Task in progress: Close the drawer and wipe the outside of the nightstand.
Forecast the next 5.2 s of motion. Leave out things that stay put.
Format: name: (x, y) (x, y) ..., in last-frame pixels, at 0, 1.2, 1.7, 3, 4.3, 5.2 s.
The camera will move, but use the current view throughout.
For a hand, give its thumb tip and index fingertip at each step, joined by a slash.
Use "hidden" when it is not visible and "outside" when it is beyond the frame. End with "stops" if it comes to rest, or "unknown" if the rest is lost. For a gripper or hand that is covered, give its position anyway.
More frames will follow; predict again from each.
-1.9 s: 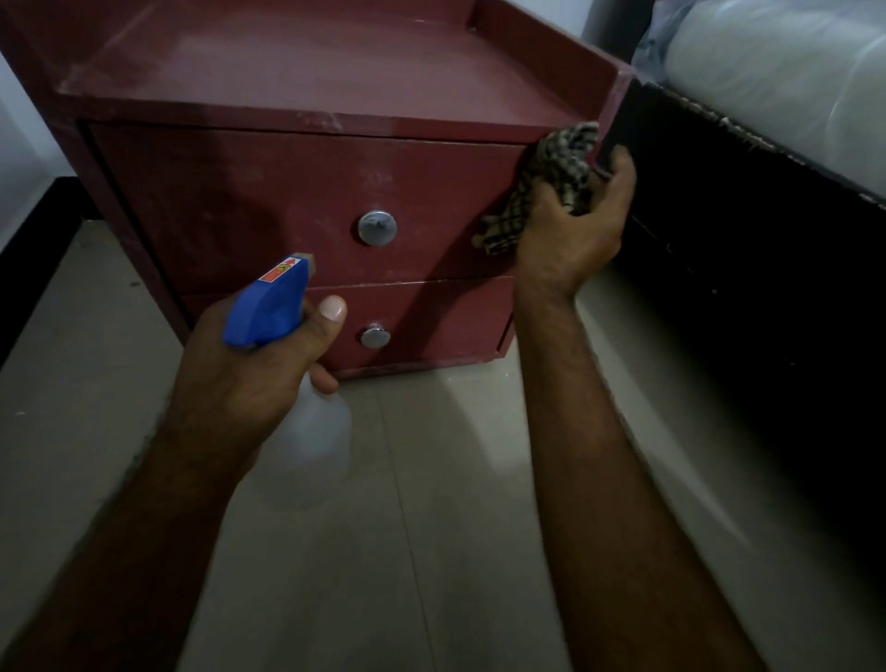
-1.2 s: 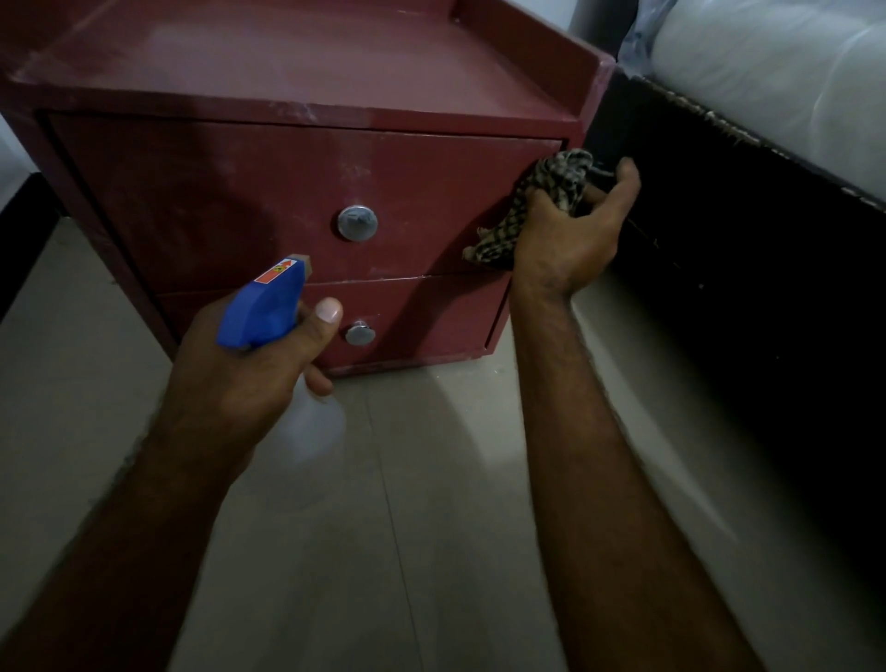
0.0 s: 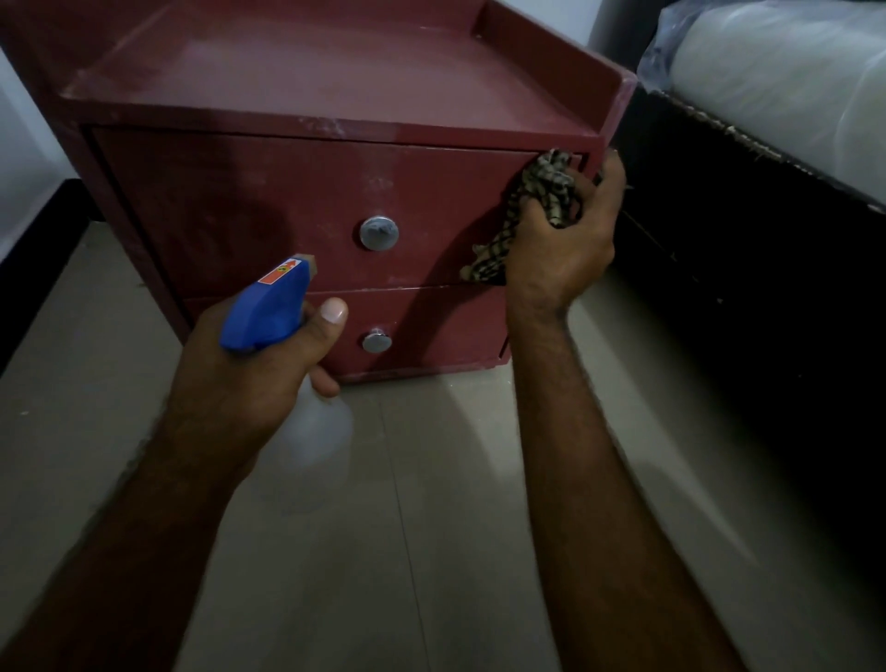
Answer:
spray bottle with blue trigger head: (306, 399) (180, 393) (155, 404) (176, 407) (115, 394) (2, 388)
checkered cloth: (529, 202) (392, 167) (256, 156) (383, 197) (255, 189) (150, 157)
left hand: (340, 292)/(335, 299) (213, 275)/(198, 285) (157, 287)/(154, 283) (203, 285)/(183, 279) (125, 271)/(120, 300) outside
right hand: (529, 198)/(606, 155) (388, 184)/(432, 116) (278, 184)/(282, 93) (392, 226)/(383, 143) (275, 212)/(283, 126) (182, 178)/(157, 91)

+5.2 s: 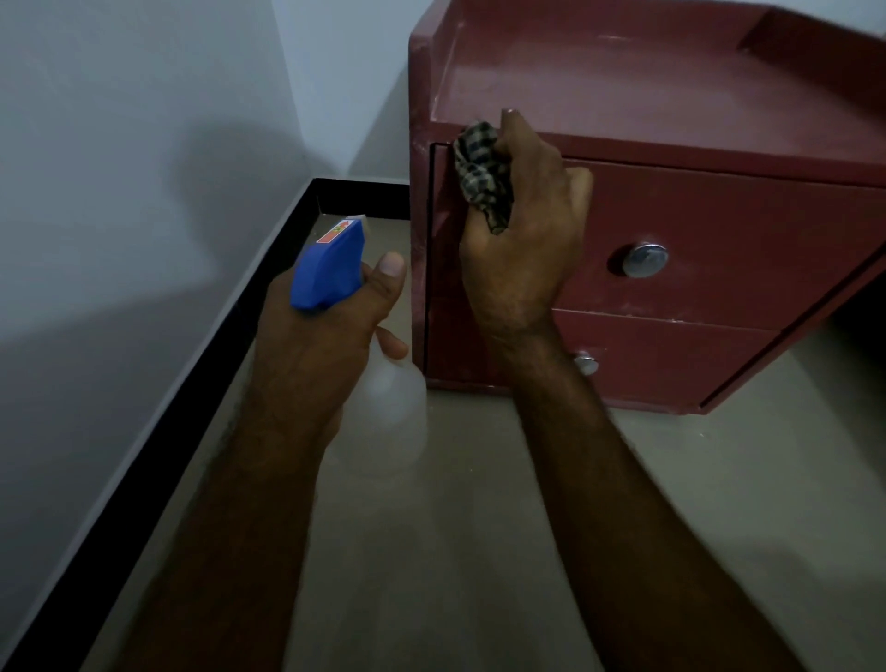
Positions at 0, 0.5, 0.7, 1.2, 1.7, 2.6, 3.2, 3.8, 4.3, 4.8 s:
spray bottle with blue trigger head: (374, 363) (362, 364) (358, 362) (361, 377) (359, 387) (360, 418) (364, 427) (398, 441) (419, 428) (420, 423)
checkered cloth: (482, 175) (432, 200) (439, 165) (411, 227) (411, 293) (412, 334) (410, 392) (480, 405) (492, 347) (529, 196)
left hand: (400, 254)/(380, 271) (387, 256)/(361, 270) (383, 247)/(360, 263) (384, 268)/(361, 281) (381, 285)/(358, 293) (385, 329)/(370, 335) (386, 341)/(367, 343) (427, 354)/(412, 361) (449, 338)/(434, 340) (454, 330)/(438, 336)
right hand: (498, 195)/(512, 117) (456, 206)/(450, 157) (459, 171)/(456, 114) (442, 228)/(424, 184) (433, 294)/(420, 263) (428, 338)/(419, 314) (418, 386)/(412, 375) (488, 394)/(476, 382) (507, 343)/(493, 326) (558, 215)/(535, 174)

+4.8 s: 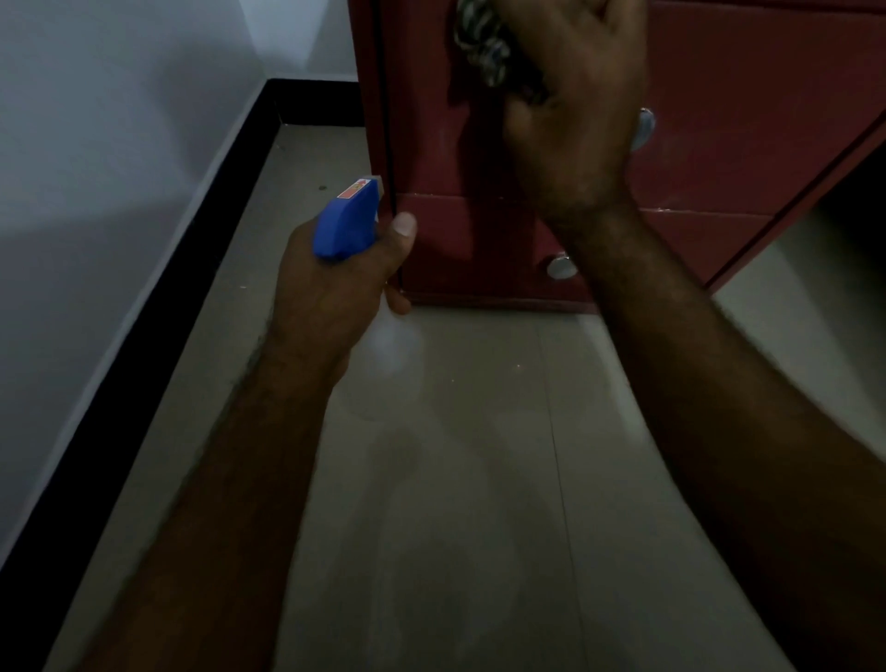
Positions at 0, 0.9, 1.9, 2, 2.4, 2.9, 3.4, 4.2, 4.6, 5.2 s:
spray bottle with blue trigger head: (379, 317) (445, 318) (520, 314) (530, 315) (560, 305) (559, 308) (525, 303) (505, 303) (490, 300) (503, 302)
checkered cloth: (493, 49) (614, 212) (637, 214) (656, 224) (698, 214) (665, 180) (646, 160) (614, 141) (634, 141) (630, 125)
left hand: (411, 214)/(392, 219) (478, 222)/(461, 223) (573, 213)/(569, 205) (590, 214)/(574, 218) (633, 192)/(599, 213) (624, 204)/(589, 232) (581, 204)/(540, 239) (559, 198)/(542, 202) (546, 193)/(526, 169) (567, 189)/(538, 158)
right hand: (527, 73)/(498, 16) (618, 220)/(661, 187) (651, 203)/(713, 172) (668, 213)/(715, 189) (744, 193)/(736, 190) (701, 140)/(749, 136) (682, 156)/(721, 126) (632, 100)/(728, 65) (633, 146)/(694, 63) (618, 127)/(700, 60)

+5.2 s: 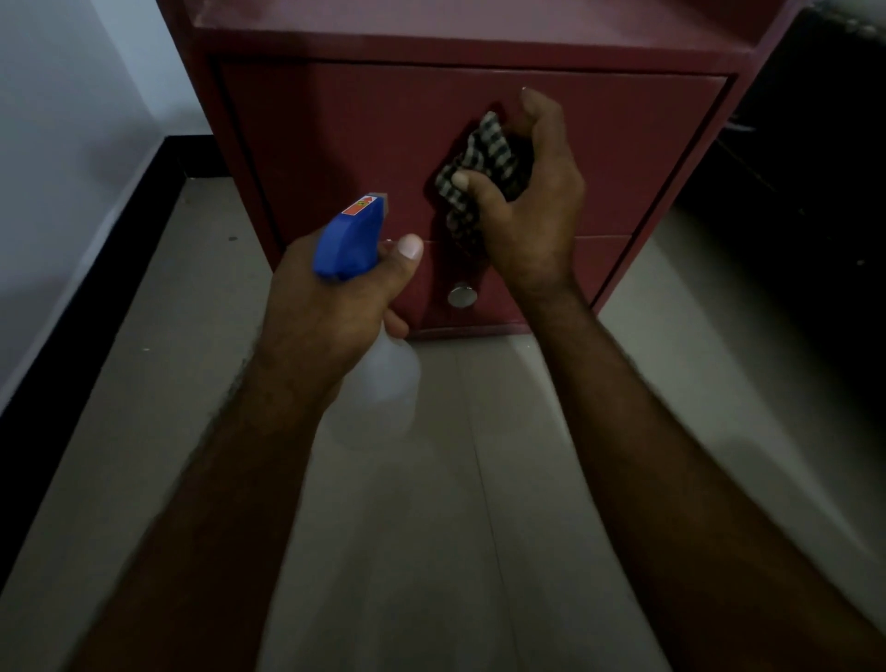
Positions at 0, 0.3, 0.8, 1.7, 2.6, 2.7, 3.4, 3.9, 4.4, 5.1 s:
spray bottle with blue trigger head: (375, 342) (372, 336) (368, 341) (390, 353) (408, 423) (409, 424) (390, 416) (375, 410) (363, 394) (375, 386)
checkered cloth: (480, 169) (470, 193) (458, 192) (540, 277) (489, 340) (483, 338) (451, 305) (454, 303) (476, 303) (472, 299)
left hand: (413, 235)/(390, 207) (408, 230)/(388, 229) (400, 241)/(384, 233) (424, 264)/(407, 284) (455, 349)/(435, 349) (456, 348)/(436, 341) (434, 337)/(421, 327) (418, 329)/(403, 332) (402, 311)/(385, 305) (411, 304)/(392, 310)
right hand: (469, 172)/(527, 112) (503, 165)/(549, 167) (475, 161)/(542, 158) (549, 247)/(603, 233) (484, 312)/(528, 296) (478, 314)/(523, 293) (459, 286)/(503, 277) (437, 296)/(492, 286) (475, 311)/(496, 263) (471, 293)/(498, 255)

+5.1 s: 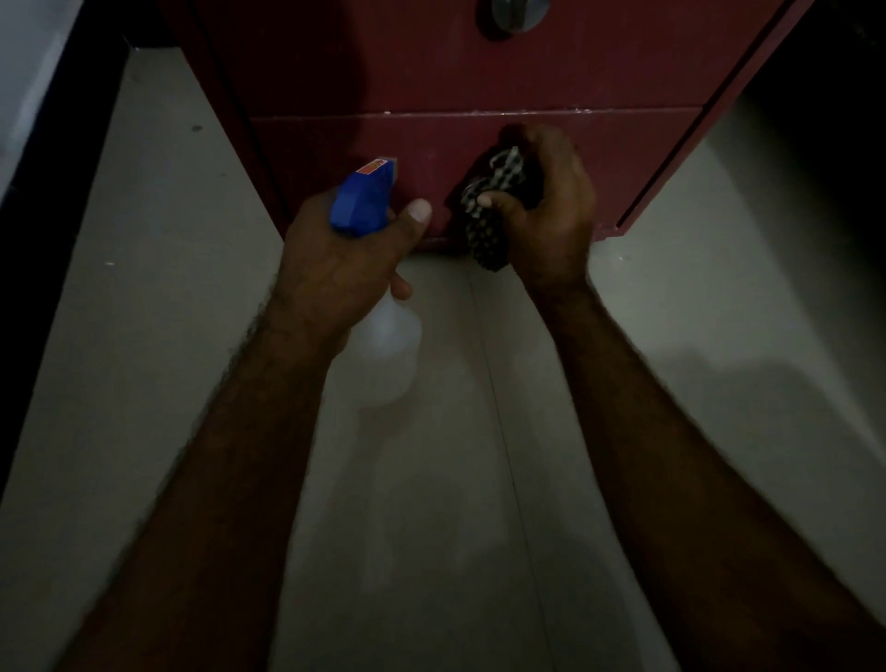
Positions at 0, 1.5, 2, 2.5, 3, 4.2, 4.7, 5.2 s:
spray bottle with blue trigger head: (378, 305) (370, 293) (354, 289) (358, 307) (384, 301) (349, 314) (323, 319) (316, 314)
checkered cloth: (491, 198) (436, 196) (488, 247) (495, 284) (506, 270) (592, 232) (493, 244) (485, 245)
left hand: (421, 199)/(396, 208) (408, 182)/(381, 212) (391, 176)/(366, 201) (398, 190)/(370, 202) (430, 190)/(396, 215) (386, 202)/(360, 204) (355, 208)/(327, 200) (347, 202)/(319, 206)
right hand: (492, 190)/(527, 139) (465, 197)/(456, 203) (494, 223)/(546, 203) (519, 269)/(505, 265) (524, 250)/(518, 258) (574, 248)/(628, 216) (481, 248)/(535, 226) (476, 246)/(528, 236)

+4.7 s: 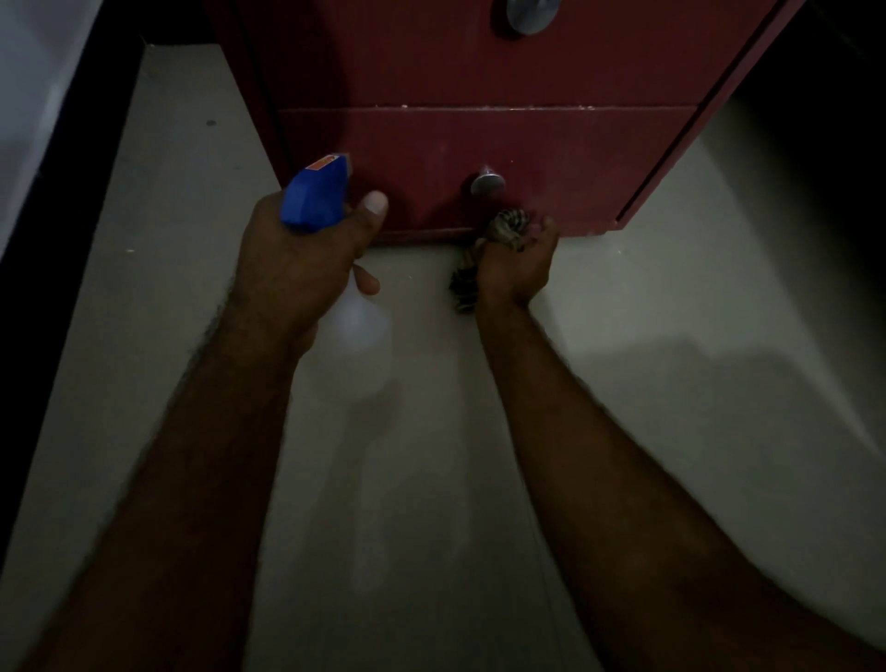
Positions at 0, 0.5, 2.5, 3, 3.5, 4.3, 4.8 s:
spray bottle with blue trigger head: (346, 294) (340, 289) (199, 258) (220, 246) (239, 246) (299, 175) hidden
checkered cloth: (498, 236) (491, 236) (470, 155) (579, 129) (338, 167) (413, 172) outside
left hand: (379, 191)/(353, 182) (371, 185)/(346, 188) (210, 123)/(193, 146) (241, 112)/(211, 119) (264, 120)/(247, 115) (316, 18)/(300, 34) unknown
right hand: (487, 238)/(539, 219) (482, 237)/(531, 228) (481, 137)/(534, 136) (563, 146)/(606, 107) (350, 190)/(372, 120) (410, 129)/(451, 94) outside

